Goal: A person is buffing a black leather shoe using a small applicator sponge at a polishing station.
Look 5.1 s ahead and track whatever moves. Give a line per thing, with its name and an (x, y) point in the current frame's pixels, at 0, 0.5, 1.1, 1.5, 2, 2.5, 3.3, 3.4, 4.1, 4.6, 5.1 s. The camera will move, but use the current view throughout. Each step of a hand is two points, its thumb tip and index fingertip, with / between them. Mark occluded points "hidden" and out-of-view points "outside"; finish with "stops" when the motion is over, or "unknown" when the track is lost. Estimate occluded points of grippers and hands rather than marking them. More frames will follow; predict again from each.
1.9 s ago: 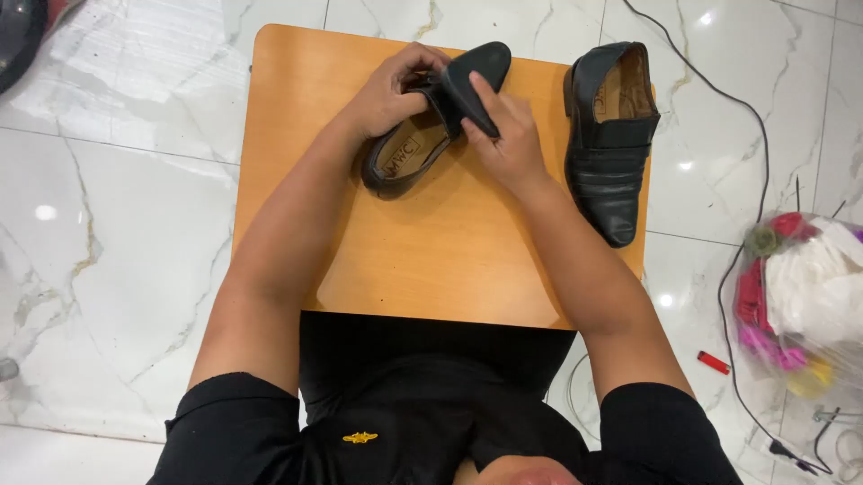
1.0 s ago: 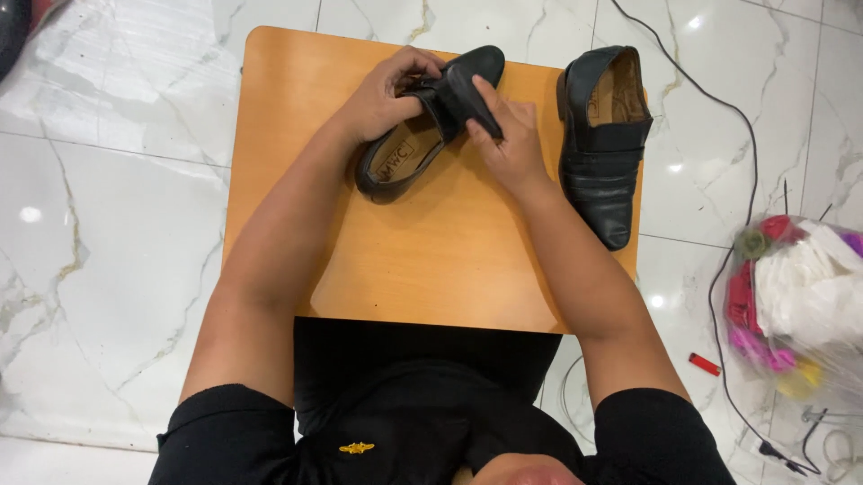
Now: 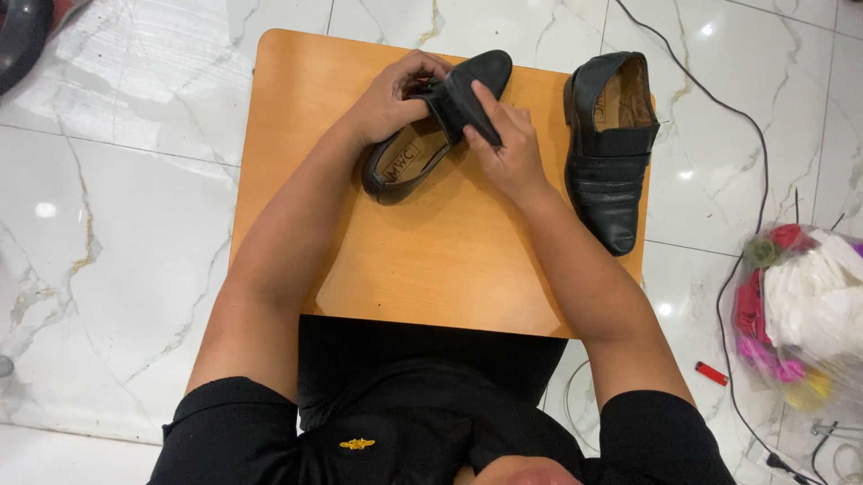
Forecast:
black shoe brush: (472, 109) (471, 113) (494, 91) (492, 90) (467, 108) (468, 111) (466, 111) (486, 93) (472, 104) (485, 94) (487, 95)
right hand: (466, 127)/(475, 86) (465, 131)/(472, 92) (489, 102)/(501, 67) (486, 102)/(497, 68) (463, 127)/(474, 86) (464, 129)/(470, 91) (464, 130)/(469, 93) (481, 109)/(486, 75) (468, 124)/(476, 86) (482, 106)/(487, 74) (481, 111)/(492, 74)

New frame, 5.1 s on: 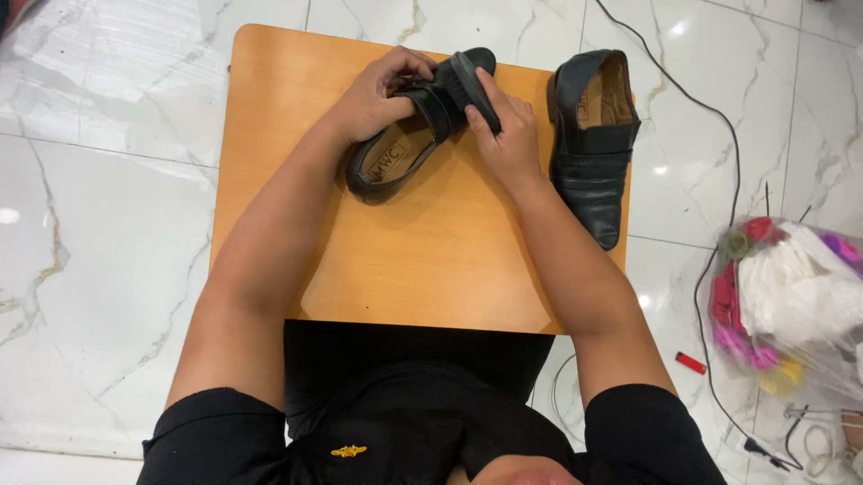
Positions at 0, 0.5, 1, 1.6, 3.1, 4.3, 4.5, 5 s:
black shoe brush: (475, 93) (461, 103) (470, 93) (461, 105) (466, 96) stops
right hand: (470, 109)/(480, 72) (458, 122)/(465, 85) (468, 109)/(472, 73) (458, 125)/(466, 87) (464, 113)/(469, 77) stops

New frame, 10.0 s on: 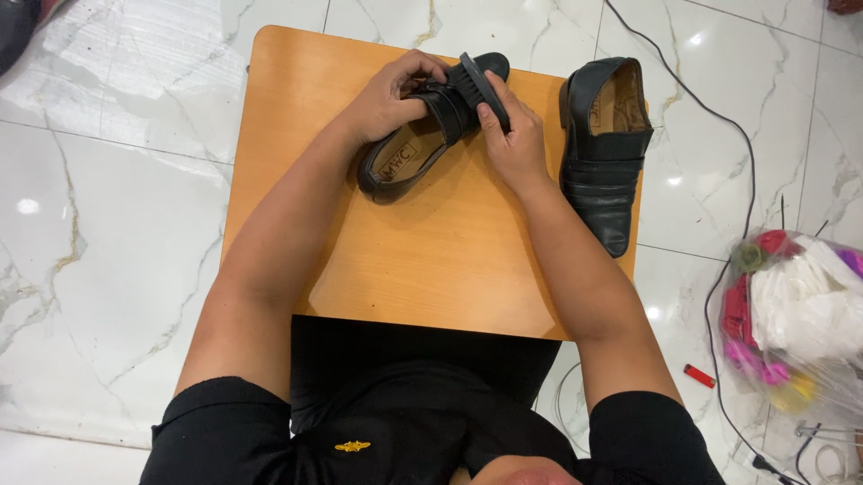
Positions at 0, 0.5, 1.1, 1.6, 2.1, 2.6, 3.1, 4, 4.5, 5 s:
black shoe brush: (483, 92) (482, 92) (482, 92) (484, 92) (462, 113) (473, 101) (489, 84) (478, 99) (465, 116) (479, 96)
right hand: (482, 107)/(487, 74) (481, 107)/(487, 74) (481, 107)/(486, 76) (482, 109)/(491, 74) (460, 136)/(468, 96) (473, 118)/(478, 82) (491, 97)/(499, 63) (479, 118)/(485, 79) (469, 137)/(474, 98) (482, 108)/(486, 72)

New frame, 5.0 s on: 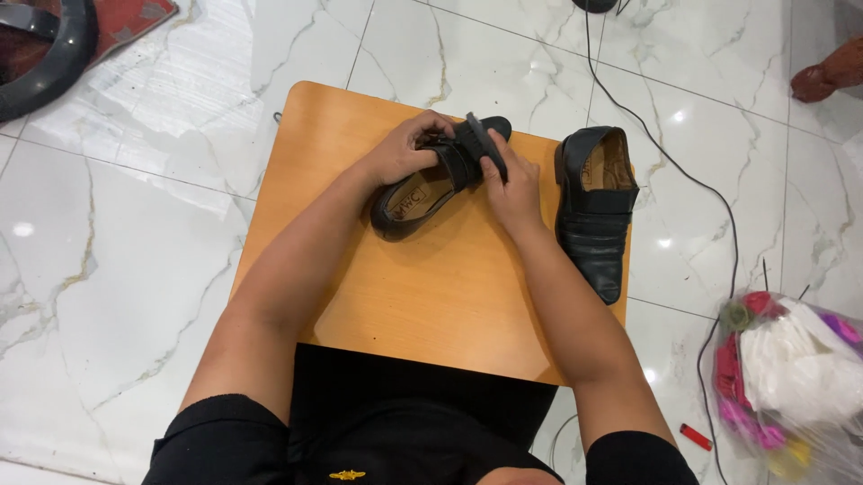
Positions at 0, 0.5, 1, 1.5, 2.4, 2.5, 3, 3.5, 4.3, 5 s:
black shoe brush: (484, 148) (482, 142) (459, 161) (481, 145) (489, 140) (473, 155) (472, 157) (484, 140) (490, 148) (486, 157)
right hand: (486, 158)/(490, 129) (480, 155)/(489, 123) (461, 180)/(468, 147) (483, 160)/(489, 130) (488, 152)/(496, 122) (473, 173)/(481, 139) (476, 173)/(479, 140) (488, 152)/(488, 130) (487, 174)/(514, 125) (497, 179)/(488, 129)

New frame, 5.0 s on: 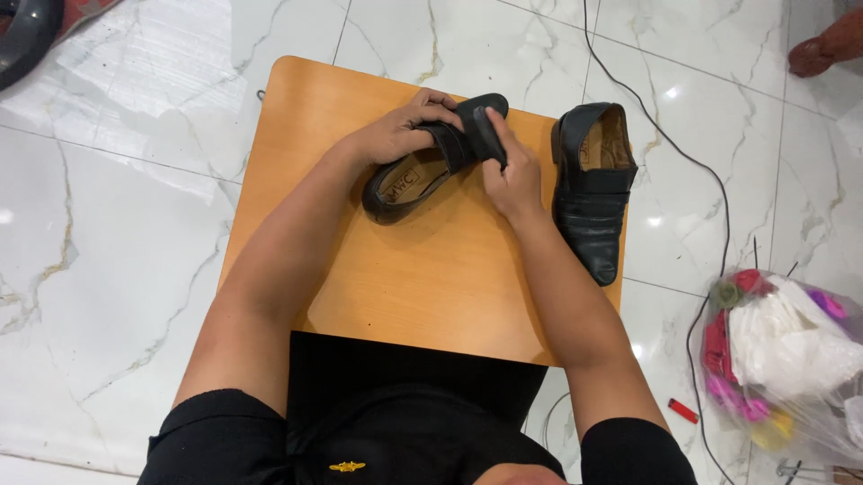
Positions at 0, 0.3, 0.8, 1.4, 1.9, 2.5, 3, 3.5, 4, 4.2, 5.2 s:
black shoe brush: (487, 137) (479, 147) (493, 130) (463, 159) (476, 149) (476, 137) (459, 164) (473, 149) (488, 134) (467, 161) (479, 141)
left hand: (436, 139)/(464, 125) (440, 137)/(463, 129) (441, 134)/(466, 128) (437, 132)/(461, 125) (443, 135)/(464, 125) (437, 136)/(460, 121) (426, 136)/(462, 122) (433, 135)/(460, 118) (434, 132)/(448, 115) (429, 134)/(438, 117) (436, 135)/(431, 135)
right hand: (498, 161)/(490, 107) (491, 170)/(479, 120) (501, 149)/(500, 104) (472, 180)/(463, 132) (484, 168)/(473, 121) (481, 161)/(482, 106) (469, 183)/(459, 139) (483, 169)/(469, 125) (497, 154)/(488, 108) (476, 179)/(465, 135) (487, 166)/(478, 113)

